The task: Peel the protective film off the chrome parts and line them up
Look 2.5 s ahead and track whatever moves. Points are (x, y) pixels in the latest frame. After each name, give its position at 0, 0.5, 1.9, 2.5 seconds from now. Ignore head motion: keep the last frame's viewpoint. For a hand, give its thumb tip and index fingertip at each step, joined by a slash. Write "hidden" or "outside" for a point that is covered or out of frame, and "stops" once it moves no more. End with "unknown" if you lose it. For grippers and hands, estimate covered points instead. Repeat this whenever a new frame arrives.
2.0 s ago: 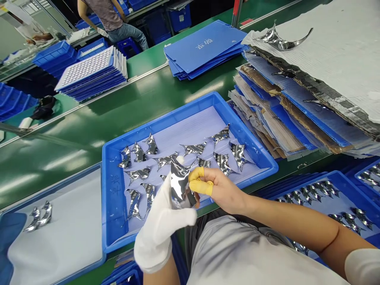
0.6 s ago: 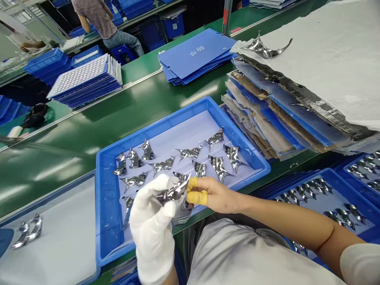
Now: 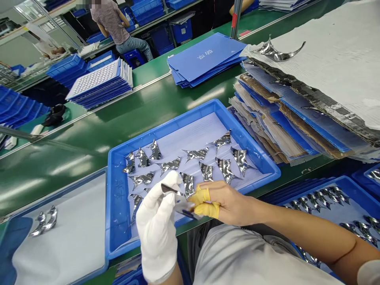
worn paper-covered cardboard sheet: (330, 67) (330, 67) (330, 67) (317, 78)
pointed chrome part: (275, 52) (275, 52) (275, 52) (281, 40)
left hand: (168, 191)/(163, 176) (170, 184)/(170, 172) unknown
right hand: (194, 211)/(192, 216) (186, 197)/(192, 200) outside outside

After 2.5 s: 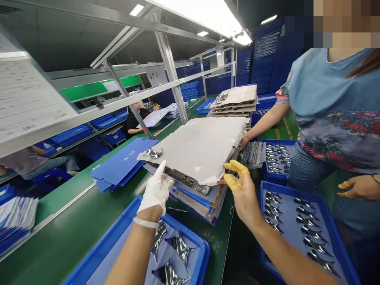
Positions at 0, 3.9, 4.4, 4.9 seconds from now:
worn paper-covered cardboard sheet: (196, 149) (101, 259) (124, 216) (127, 201)
pointed chrome part: (153, 154) outside (59, 267) (70, 247)
right hand: (227, 173)/(230, 163) (147, 240)/(152, 224) (154, 213)/(156, 203) (146, 190)/(146, 193)

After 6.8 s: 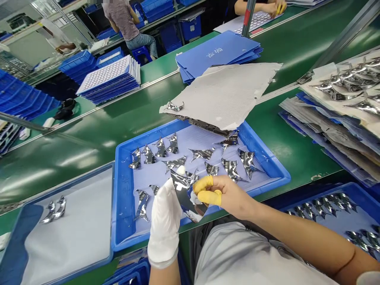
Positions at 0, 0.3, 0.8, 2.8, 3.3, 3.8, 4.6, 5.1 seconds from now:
curved chrome part: (189, 195) (189, 199) (186, 201) (193, 197) (193, 208) (193, 206) (194, 203) (190, 193)
left hand: (166, 189)/(177, 177) (176, 187)/(172, 169) (170, 194)/(170, 176) (178, 178)/(183, 164) (181, 181)/(190, 174) (172, 184)/(176, 172) (180, 186)/(178, 174) (170, 179)/(170, 171)
right hand: (196, 198)/(196, 197) (197, 204)/(196, 205) (203, 213)/(197, 216) (199, 196)/(202, 196) (197, 211)/(202, 207) (200, 209)/(204, 207) (203, 211)/(202, 211) (201, 201)/(201, 199)

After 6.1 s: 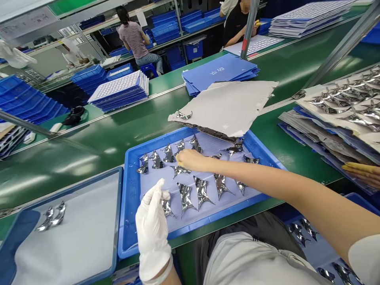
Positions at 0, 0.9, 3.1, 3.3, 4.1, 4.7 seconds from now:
curved chrome part: (181, 169) (192, 195) (211, 197) (211, 202) (212, 200) (212, 198)
left hand: (160, 192)/(160, 182) (189, 193)/(178, 174) (188, 180)/(188, 170) (188, 181)/(191, 170) (184, 191)/(182, 176) (191, 195)/(185, 182)
right hand: (182, 161)/(182, 162) (205, 206)/(199, 207) (210, 195)/(213, 201) (210, 201)/(213, 207) (211, 212)/(212, 213) (214, 214)/(214, 217)

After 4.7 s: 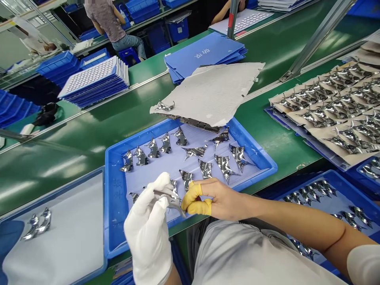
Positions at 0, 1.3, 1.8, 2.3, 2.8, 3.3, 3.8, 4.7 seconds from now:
curved chrome part: (173, 201) hidden (193, 132) stops
curved chrome part: (195, 152) (195, 152) (196, 151) (177, 191) (166, 196) (172, 201) (181, 199) (187, 193)
left hand: (163, 195)/(158, 181) (162, 184)/(164, 176) (161, 185)/(163, 176) (175, 187)/(166, 170) (166, 186)/(165, 179) (152, 185)/(166, 188) (167, 185)/(166, 170) (168, 179)/(168, 173)
right hand: (187, 212)/(189, 214) (182, 141)/(185, 136) (181, 153)/(184, 151) (173, 179)/(185, 182) (185, 204)/(182, 208) (189, 206)/(188, 210) (188, 196)/(190, 197) (234, 95)/(232, 97)

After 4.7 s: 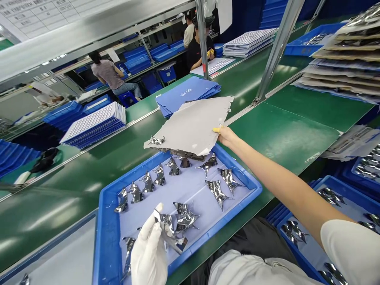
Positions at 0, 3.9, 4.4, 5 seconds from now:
curved chrome part: (170, 230) hidden hidden (184, 210)
worn paper-covered cardboard sheet: (193, 127) (282, 150) stops
pointed chrome part: (157, 140) (234, 136) (228, 143) (228, 143)
right hand: (212, 126)/(211, 127) (233, 143)/(236, 143) (231, 143)/(234, 143) (237, 159)/(238, 154)

